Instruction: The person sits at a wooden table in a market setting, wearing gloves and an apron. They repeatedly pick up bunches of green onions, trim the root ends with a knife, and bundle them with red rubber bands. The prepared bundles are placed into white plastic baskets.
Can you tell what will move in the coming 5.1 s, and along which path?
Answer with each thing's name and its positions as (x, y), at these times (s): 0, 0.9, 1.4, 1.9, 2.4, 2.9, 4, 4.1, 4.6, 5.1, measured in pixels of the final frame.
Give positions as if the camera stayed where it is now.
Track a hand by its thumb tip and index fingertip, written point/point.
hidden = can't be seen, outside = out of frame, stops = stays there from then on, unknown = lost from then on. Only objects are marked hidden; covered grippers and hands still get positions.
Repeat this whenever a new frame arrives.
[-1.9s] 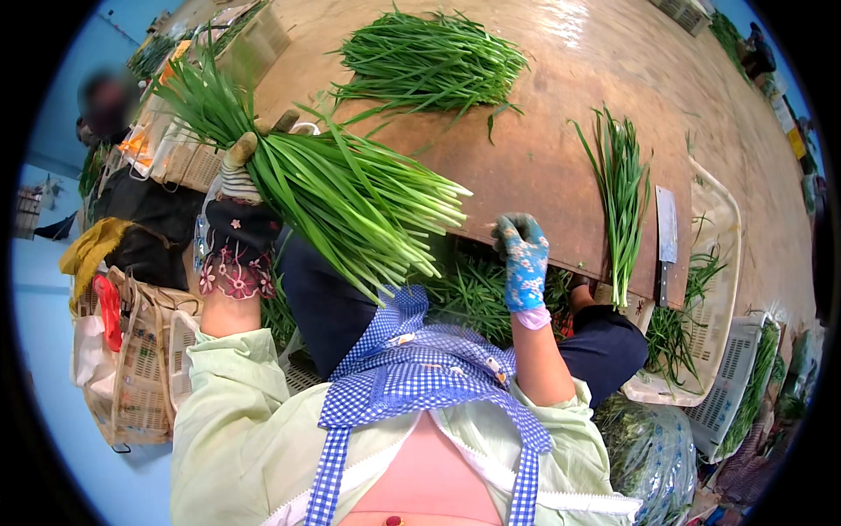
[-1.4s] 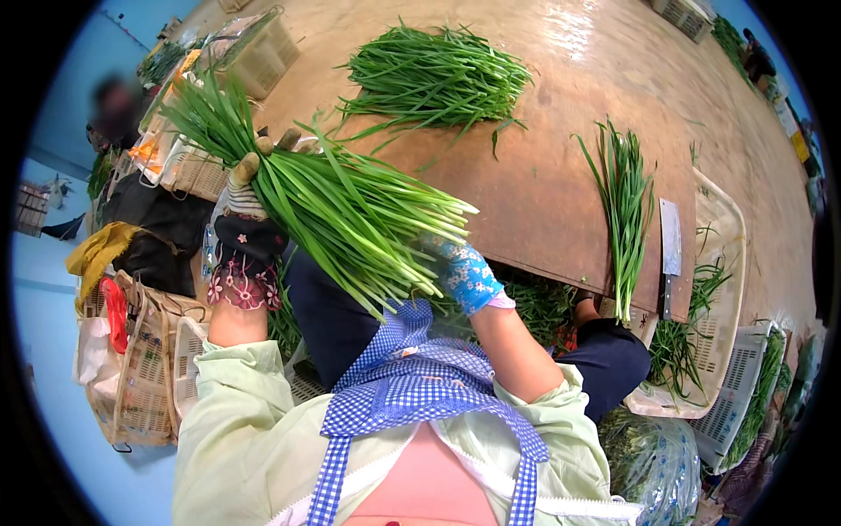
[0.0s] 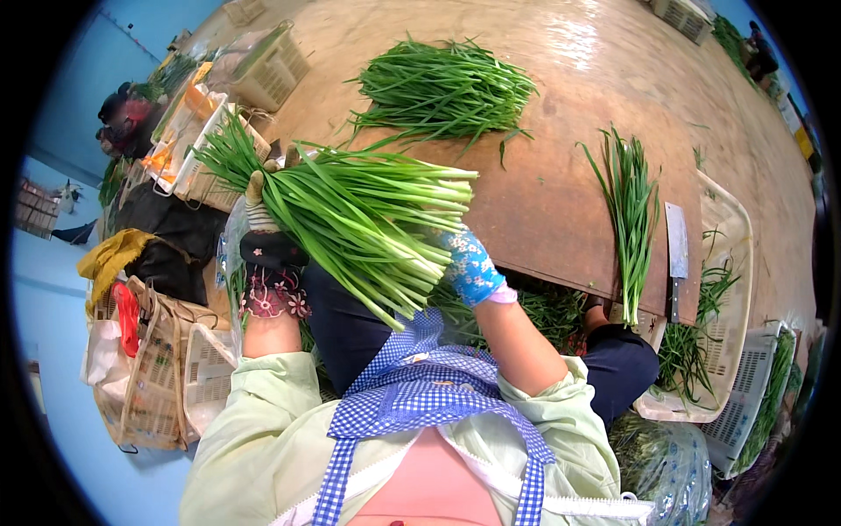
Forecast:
bunch of green onions: (344, 210) (335, 210) (341, 212) (342, 215) (349, 219) (333, 216) (322, 177) (326, 176) (329, 174) (338, 175)
left hand: (254, 175)/(268, 168) (248, 182)/(263, 174) (256, 182)/(275, 175) (264, 180)/(281, 175) (260, 178)/(278, 171) (244, 174)/(262, 164) (257, 130)/(265, 132) (262, 127)/(270, 129) (261, 126)/(286, 127) (264, 125)/(293, 122)
right hand: (429, 227)/(412, 216) (450, 251)/(435, 242) (434, 212)/(425, 194) (508, 266)/(511, 250) (444, 223)/(434, 207) (528, 248)/(526, 247) (513, 282)/(503, 255) (470, 239)/(457, 205) (486, 265)/(482, 252) (428, 200)/(435, 185)

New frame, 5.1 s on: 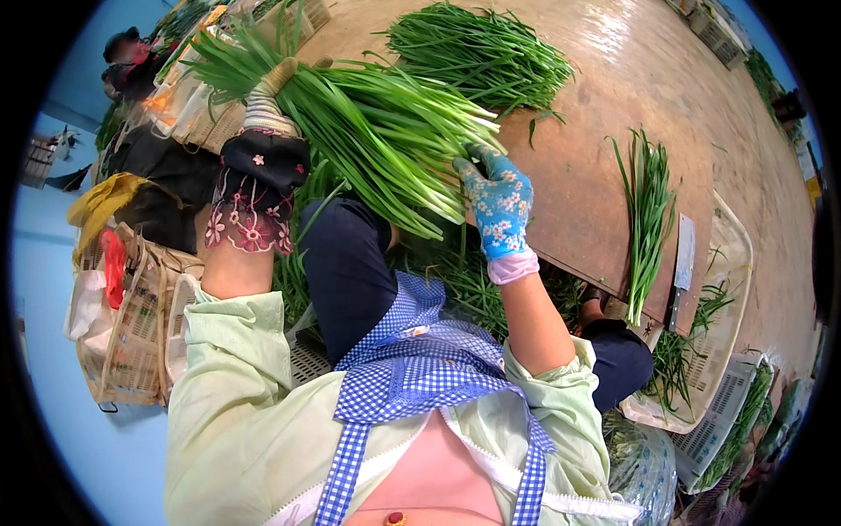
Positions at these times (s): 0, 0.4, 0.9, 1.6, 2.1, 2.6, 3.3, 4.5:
bunch of green onions: (365, 125) (337, 116) (352, 129) (346, 119) (346, 124) (313, 112) (445, 89) (342, 149)
left hand: (292, 60)/(323, 62) (261, 62)/(273, 59) (275, 66)/(288, 62) (259, 65)/(278, 60) (252, 70)/(274, 61) (238, 66)/(252, 56) (441, 49)/(454, 41) (281, 90)/(294, 81)
right hand: (461, 166)/(469, 151) (496, 254)/(494, 242) (438, 174)/(432, 161) (469, 175)/(465, 156) (444, 172)/(441, 154) (490, 255)/(490, 251) (430, 122)/(432, 81) (465, 197)/(467, 191)

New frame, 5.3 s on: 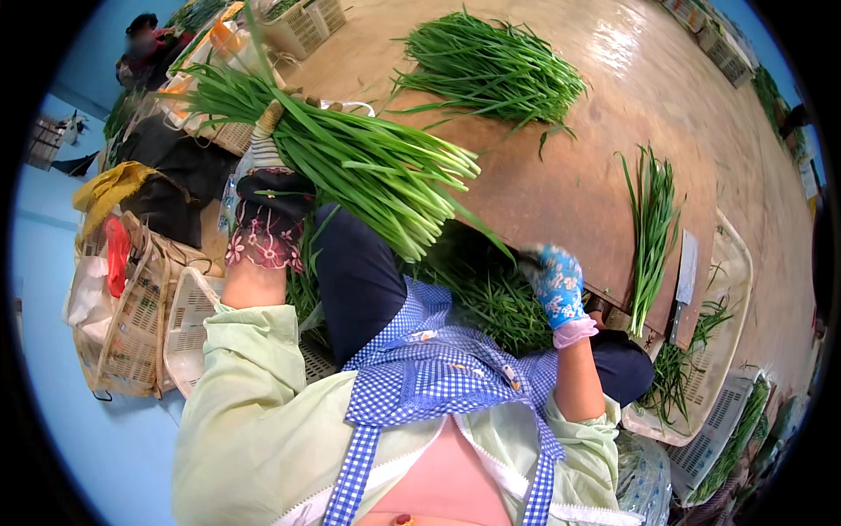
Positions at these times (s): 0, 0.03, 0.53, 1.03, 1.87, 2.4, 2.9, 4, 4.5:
bunch of green onions: (352, 158) (352, 159) (358, 165) (369, 180) (336, 167) (351, 165) (344, 171) (346, 178) (350, 182)
left hand: (278, 103)/(292, 95) (278, 103)/(292, 95) (295, 104)/(314, 94) (315, 116)/(342, 114) (258, 120)/(279, 118) (288, 117)/(314, 116) (278, 124)/(301, 123) (273, 138)/(292, 133) (287, 137)/(311, 133)
right hand: (522, 266)/(519, 254) (517, 253)/(515, 241) (456, 191)/(450, 186) (476, 210)/(484, 211) (456, 274)/(460, 266) (454, 200)/(453, 198) (487, 245)/(492, 227) (434, 230)/(436, 211) (440, 220)/(439, 209)

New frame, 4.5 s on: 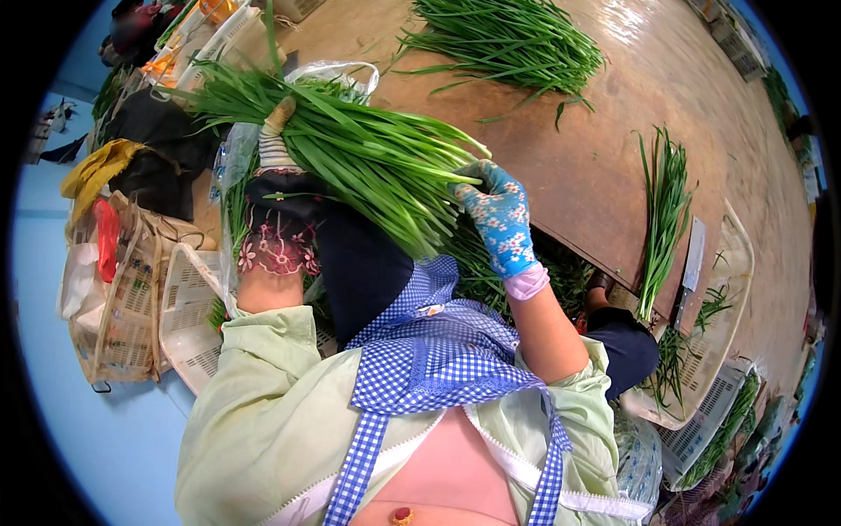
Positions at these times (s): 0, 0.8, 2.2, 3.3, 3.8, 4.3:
bunch of green onions: (357, 147) (330, 142) (346, 132) (428, 150) (574, 174) (575, 162)
left hand: (288, 98)/(314, 94) (265, 120)/(277, 119) (280, 126)/(303, 121) (372, 73)/(398, 65) (545, 109)/(524, 97) (552, 224)/(564, 238)
right hand: (458, 192)/(457, 179) (468, 244)/(477, 250) (471, 193)/(478, 185) (566, 188)/(575, 161) (598, 241)/(605, 228) (565, 234)/(589, 225)

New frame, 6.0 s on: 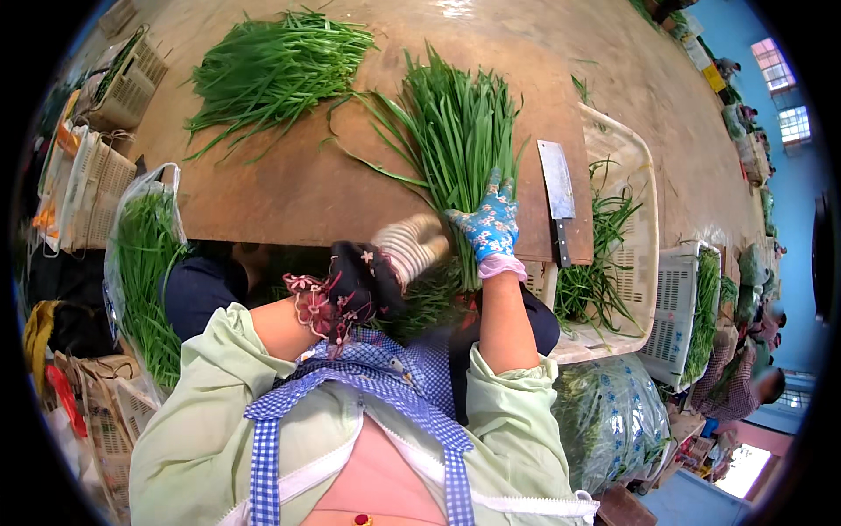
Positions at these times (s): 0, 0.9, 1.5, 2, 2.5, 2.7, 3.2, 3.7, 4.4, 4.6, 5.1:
loose pile of green onions: (279, 71) (279, 71) (279, 71) (279, 71) (279, 71) (279, 71) (250, 80) (229, 94) (221, 103) (234, 101) (224, 111)
left hand: (443, 245)/(437, 226) (450, 269)/(458, 239) (467, 278)/(493, 249) (459, 235)/(445, 186) (460, 225)/(447, 186) (380, 219)/(376, 185) (286, 177)/(276, 156) (276, 187)/(271, 160) (303, 89)/(288, 64) (316, 113)/(309, 92) (313, 119)/(305, 100)
right hand: (454, 215)/(500, 171) (475, 193)/(498, 157) (514, 146)/(515, 144) (525, 204)/(544, 191) (482, 165)/(517, 124) (339, 82)/(361, 27) (300, 103)/(306, 59) (332, 32)/(356, 8) (315, 80)/(319, 76) (327, 62)/(328, 64) (327, 93)/(328, 89)

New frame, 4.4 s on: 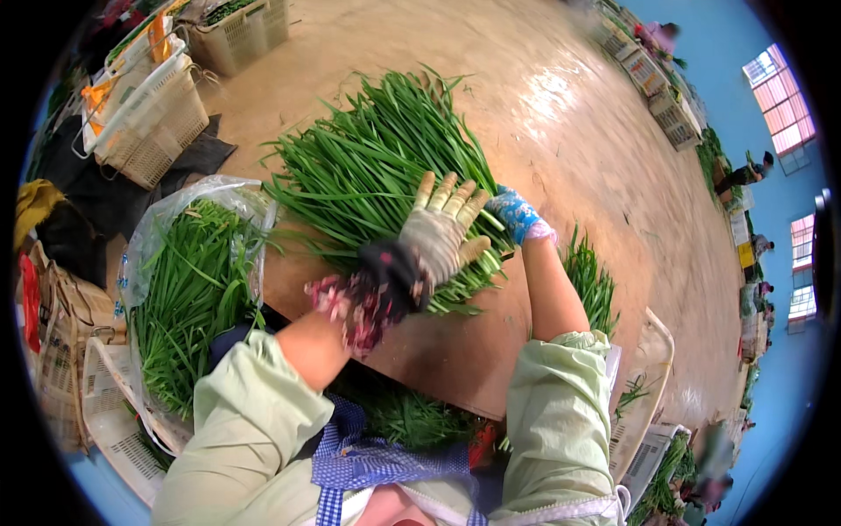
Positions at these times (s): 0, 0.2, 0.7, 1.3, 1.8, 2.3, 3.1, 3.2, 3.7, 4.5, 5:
loose pile of green onions: (381, 178) (394, 184) (378, 188) (381, 185) (377, 192) (377, 185) (373, 184) (386, 213) stops
bunch of green onions: hidden hidden hidden (480, 160) (481, 153) (483, 151) (710, 153) (678, 242) (416, 366) (538, 307) (378, 288)
left hand: (484, 238)/(479, 194) (473, 257)/(468, 221) (467, 262)/(462, 228) (490, 250)/(491, 231) (483, 253)/(482, 239) (499, 251)/(511, 230) (516, 255)/(516, 225) (502, 316)/(510, 270) (392, 387)/(440, 390) (509, 380)/(534, 323) (404, 281)/(418, 269)
right hand: (473, 205)/(473, 196) (498, 199)/(492, 196) (484, 233)/(478, 219) (515, 212)/(506, 208) (516, 223)/(513, 209) (522, 213)/(512, 193) (717, 234)/(706, 214) (650, 311)/(649, 287) (387, 477)/(402, 439) (486, 356)/(527, 296) (474, 373)/(512, 345)

